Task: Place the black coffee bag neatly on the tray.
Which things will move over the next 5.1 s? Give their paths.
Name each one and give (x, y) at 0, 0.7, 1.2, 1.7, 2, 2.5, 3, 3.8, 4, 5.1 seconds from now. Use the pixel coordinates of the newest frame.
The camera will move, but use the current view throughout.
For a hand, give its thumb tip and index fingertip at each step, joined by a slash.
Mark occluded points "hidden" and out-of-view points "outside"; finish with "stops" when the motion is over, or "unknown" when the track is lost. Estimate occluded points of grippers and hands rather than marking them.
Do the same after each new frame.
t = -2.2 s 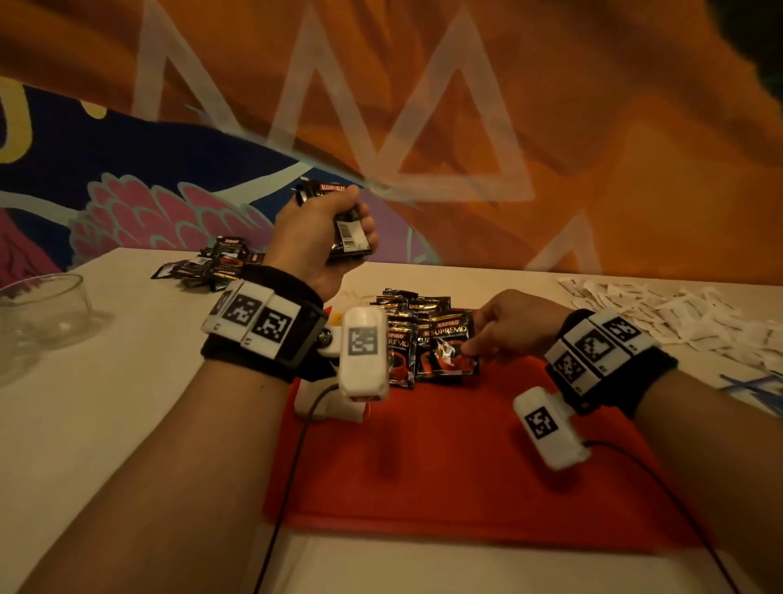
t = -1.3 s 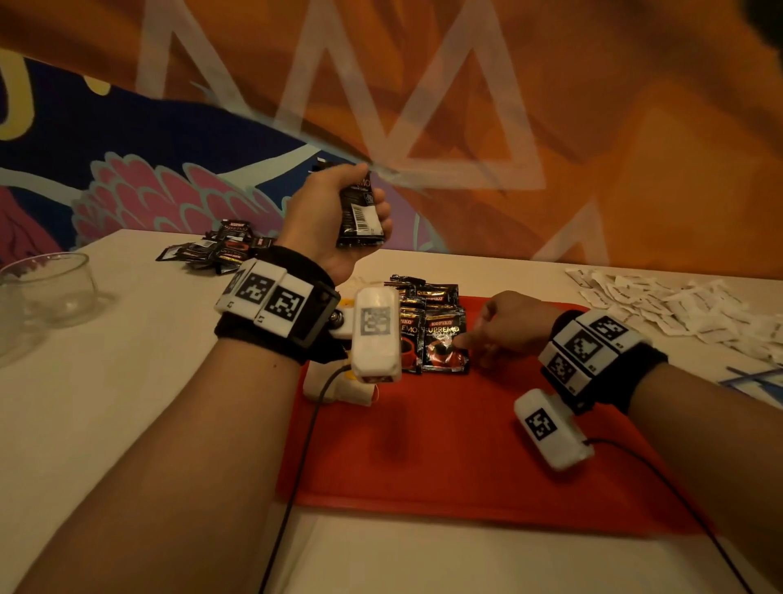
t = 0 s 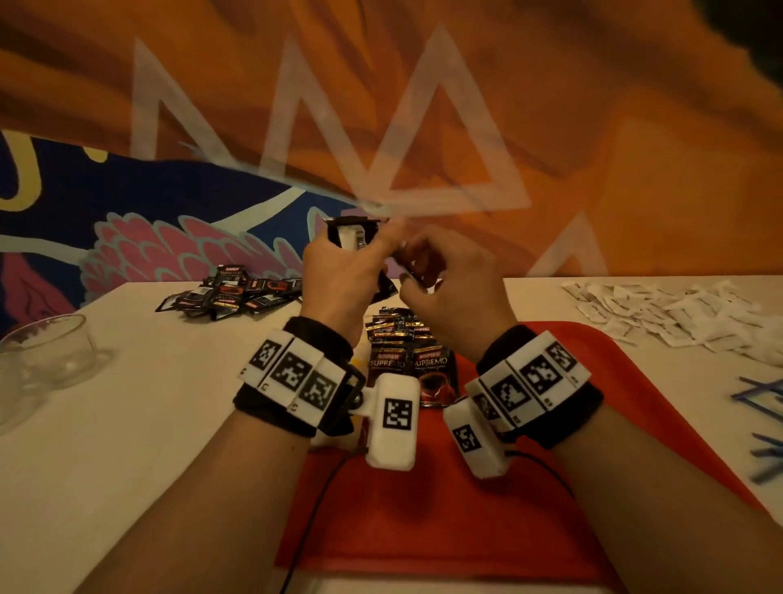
small stack of black coffee sachets: (355, 241) (351, 240) (325, 258) (289, 242) (279, 239) (284, 242) (313, 250) (349, 282) (351, 263) (348, 233)
black coffee sachet: (414, 260) (394, 269) (389, 296) (393, 378) (389, 381) (386, 390) (396, 387) stops
black coffee sachet: hidden hidden hidden hidden hidden hidden hidden (392, 239) (398, 272) (385, 279)
left hand: (398, 220)/(388, 228) (391, 242)/(389, 234) (339, 210)/(342, 232) (287, 201)/(291, 210) (276, 200)/(281, 208) (279, 202)/(284, 210) (310, 222)/(330, 223) (338, 210)/(386, 264) (386, 252)/(389, 255) (389, 230)/(379, 226)
right hand: (401, 277)/(403, 261) (412, 283)/(408, 273) (400, 321)/(409, 309) (409, 390)/(420, 390) (401, 392)/(412, 384) (396, 395)/(412, 392) (392, 340)/(413, 337) (409, 257)/(409, 244) (424, 264)/(406, 246) (390, 280)/(396, 272)

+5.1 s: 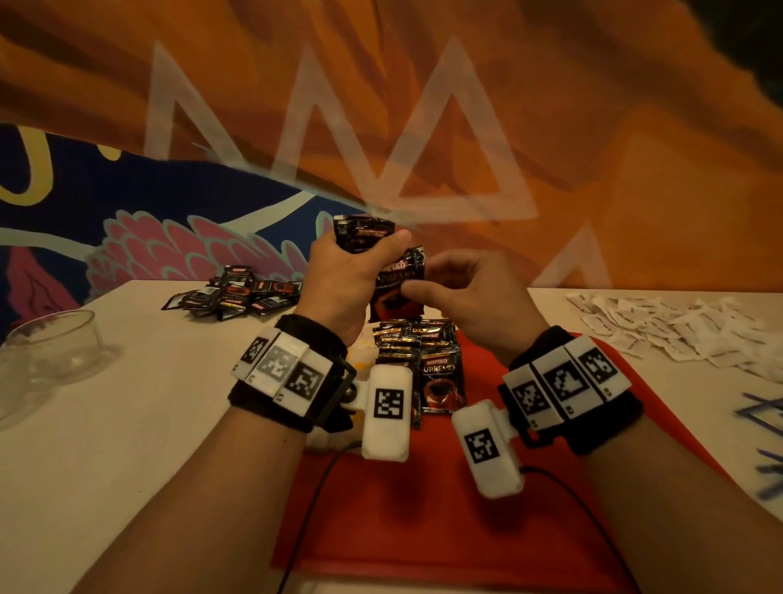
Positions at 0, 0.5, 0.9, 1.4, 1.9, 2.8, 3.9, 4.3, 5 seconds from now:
small stack of black coffee sachets: (363, 238) (369, 243) (339, 256) (336, 254) (342, 262) (368, 235) (353, 229) (320, 227) (325, 235)
black coffee sachet: (399, 284) (408, 285) (440, 353) (440, 385) (443, 393) (443, 393) (443, 393) (443, 393) hidden
black coffee sachet: hidden hidden hidden hidden hidden (422, 242) (397, 271) (427, 342) (448, 396)
left hand: (404, 236)/(394, 232) (408, 240)/(398, 235) (349, 217)/(352, 228) (344, 214)/(350, 225) (343, 234)/(362, 232) (421, 215)/(404, 238) (392, 219)/(388, 222) (346, 206)/(348, 210) (339, 203)/(344, 207)
right hand: (403, 286)/(410, 278) (418, 294)/(416, 286) (455, 358)/(462, 353) (454, 392)/(461, 386) (451, 373)/(469, 370) (424, 261)/(433, 256) (404, 280)/(402, 276) (436, 355)/(447, 350) (460, 404)/(469, 392)

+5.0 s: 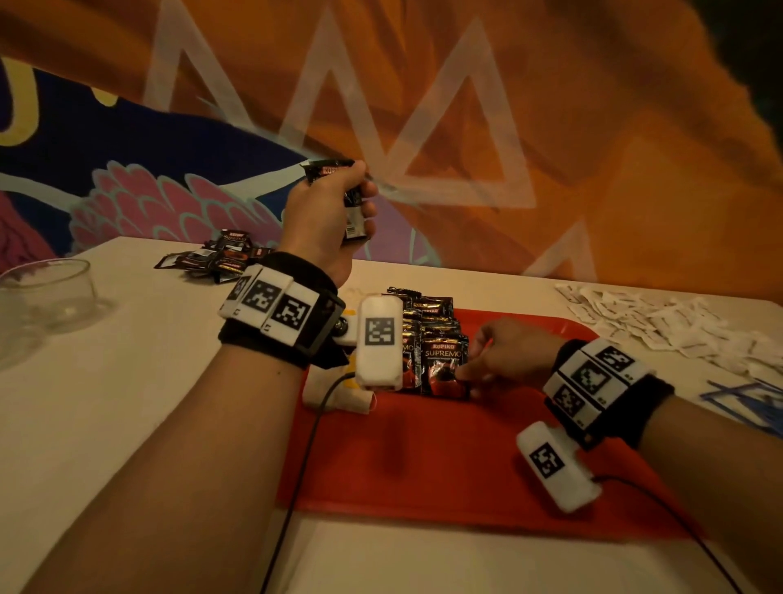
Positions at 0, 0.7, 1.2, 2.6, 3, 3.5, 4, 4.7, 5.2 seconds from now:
black coffee sachet: hidden (368, 222) (413, 224) (401, 300) (409, 361) (398, 369) (399, 377) stops
left hand: (363, 169)/(367, 173) (371, 190)/(390, 197) (416, 190)/(412, 192) (394, 278)/(387, 284) (367, 324)/(361, 311) (332, 338)/(332, 328) (335, 343)/(339, 334) (324, 331)/(324, 323) (279, 282)/(258, 272)
right hand: (459, 373)/(469, 362) (446, 349)/(471, 341) (425, 244)/(439, 238) (410, 319)/(420, 327) (421, 362)/(426, 365) (410, 375)/(417, 383) (419, 368)/(429, 375) (454, 354)/(470, 345) (394, 309)/(411, 299)

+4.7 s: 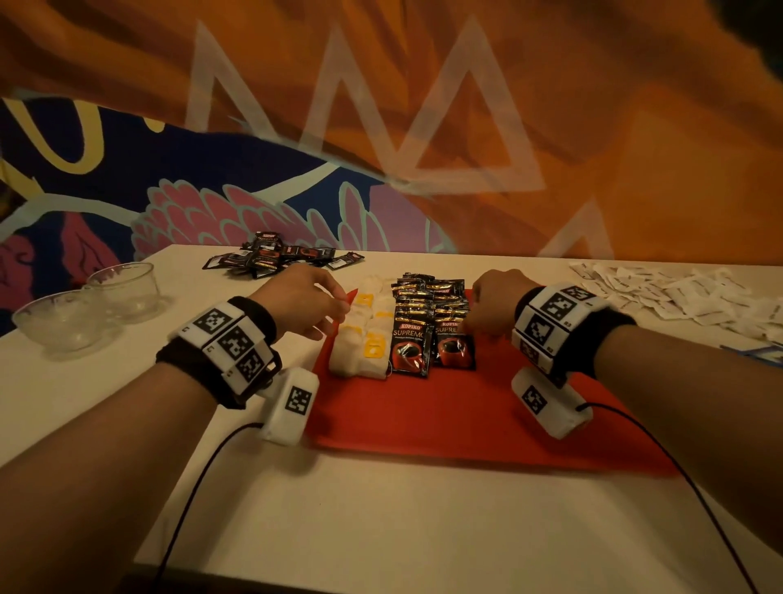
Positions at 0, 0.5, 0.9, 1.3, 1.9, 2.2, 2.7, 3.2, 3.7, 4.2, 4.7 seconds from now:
thick bunch of black coffee sachets: (263, 258) (263, 258) (298, 256) (285, 282) (247, 366) (210, 376) (212, 379) (220, 395) (232, 383) (225, 398) (221, 396)
left hand: (344, 309)/(344, 302) (306, 273)/(288, 266) (304, 273)/(283, 256) (278, 300)/(268, 278) (255, 375)/(254, 339) (234, 367)/(240, 319) (236, 389)/(252, 328) (255, 402)/(249, 376) (239, 396)/(241, 375) (241, 413)/(261, 360) (242, 407)/(263, 356)
right hand: (460, 326)/(475, 318) (404, 288)/(419, 279) (395, 283)/(410, 278) (373, 294)/(390, 289) (286, 365)/(295, 347) (277, 400)/(254, 362) (273, 398)/(268, 372) (278, 393)/(269, 361) (282, 374)/(274, 352) (277, 376)/(256, 350) (269, 364)/(269, 347)

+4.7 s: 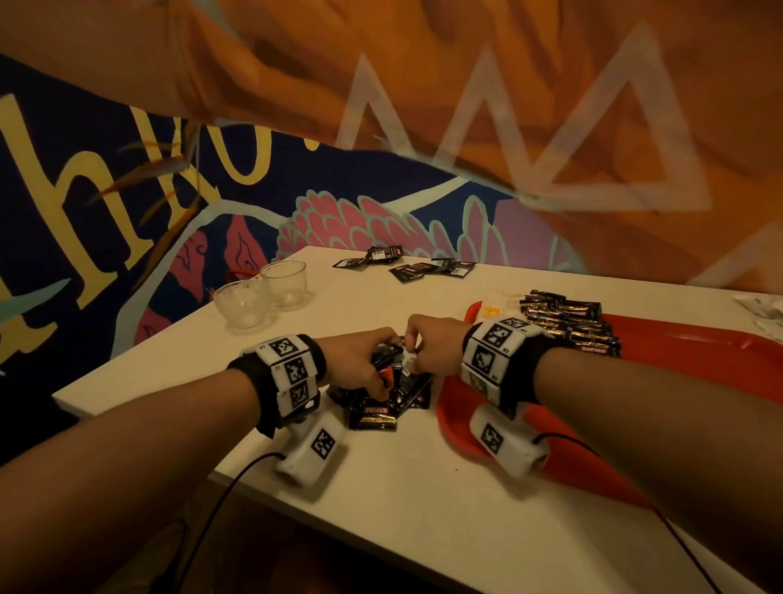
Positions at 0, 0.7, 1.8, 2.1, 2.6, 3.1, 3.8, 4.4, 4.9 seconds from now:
thick bunch of black coffee sachets: (390, 386) (480, 274) (551, 320) (555, 325) (552, 311) (553, 302) (537, 286) (528, 286) (540, 301)
left hand: (383, 398)/(401, 355) (503, 308)/(474, 222) (580, 304)/(591, 296) (591, 318)/(600, 294) (563, 298)/(588, 285) (580, 292)/(588, 279) (535, 280)/(557, 259) (529, 277)/(558, 258) (544, 289)/(559, 272)
right hand: (408, 363)/(409, 348) (461, 280)/(486, 249) (553, 396)/(515, 283) (538, 358)/(521, 289) (549, 351)/(529, 272) (537, 358)/(526, 268) (577, 325)/(554, 271) (563, 324)/(559, 288) (538, 364)/(538, 292)

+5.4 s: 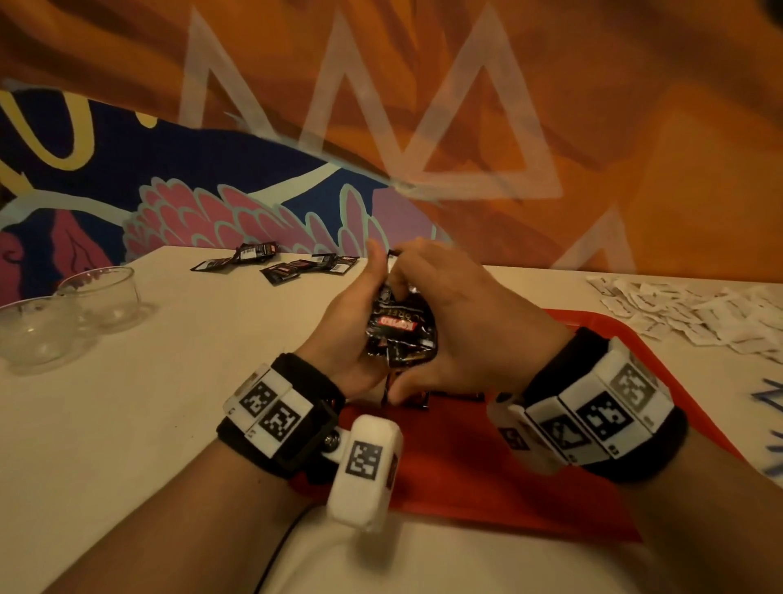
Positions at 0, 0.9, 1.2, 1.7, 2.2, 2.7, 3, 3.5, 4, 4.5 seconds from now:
thick bunch of black coffee sachets: (400, 322) (411, 295) (409, 303) (410, 311) (410, 313) (391, 301) (382, 309) (360, 278) (369, 293) (352, 285)
black coffee sachet: hidden hidden hidden hidden hidden hidden (433, 259) (414, 293) (420, 309) (478, 371)
left hand: (384, 243)/(446, 271) (399, 259)/(439, 263) (398, 258)/(442, 276) (391, 247)/(436, 268) (384, 245)/(442, 278) (413, 285)/(436, 286) (397, 260)/(417, 275) (401, 278)/(401, 262) (401, 273)/(410, 270) (372, 260)/(373, 263)
right hand: (386, 403)/(397, 299) (382, 372)/(414, 272) (381, 372)/(430, 289) (379, 360)/(427, 301) (397, 364)/(424, 306) (404, 300)/(427, 260) (432, 283)/(433, 265) (419, 278)/(433, 256) (420, 300)/(420, 292) (490, 369)/(500, 368)

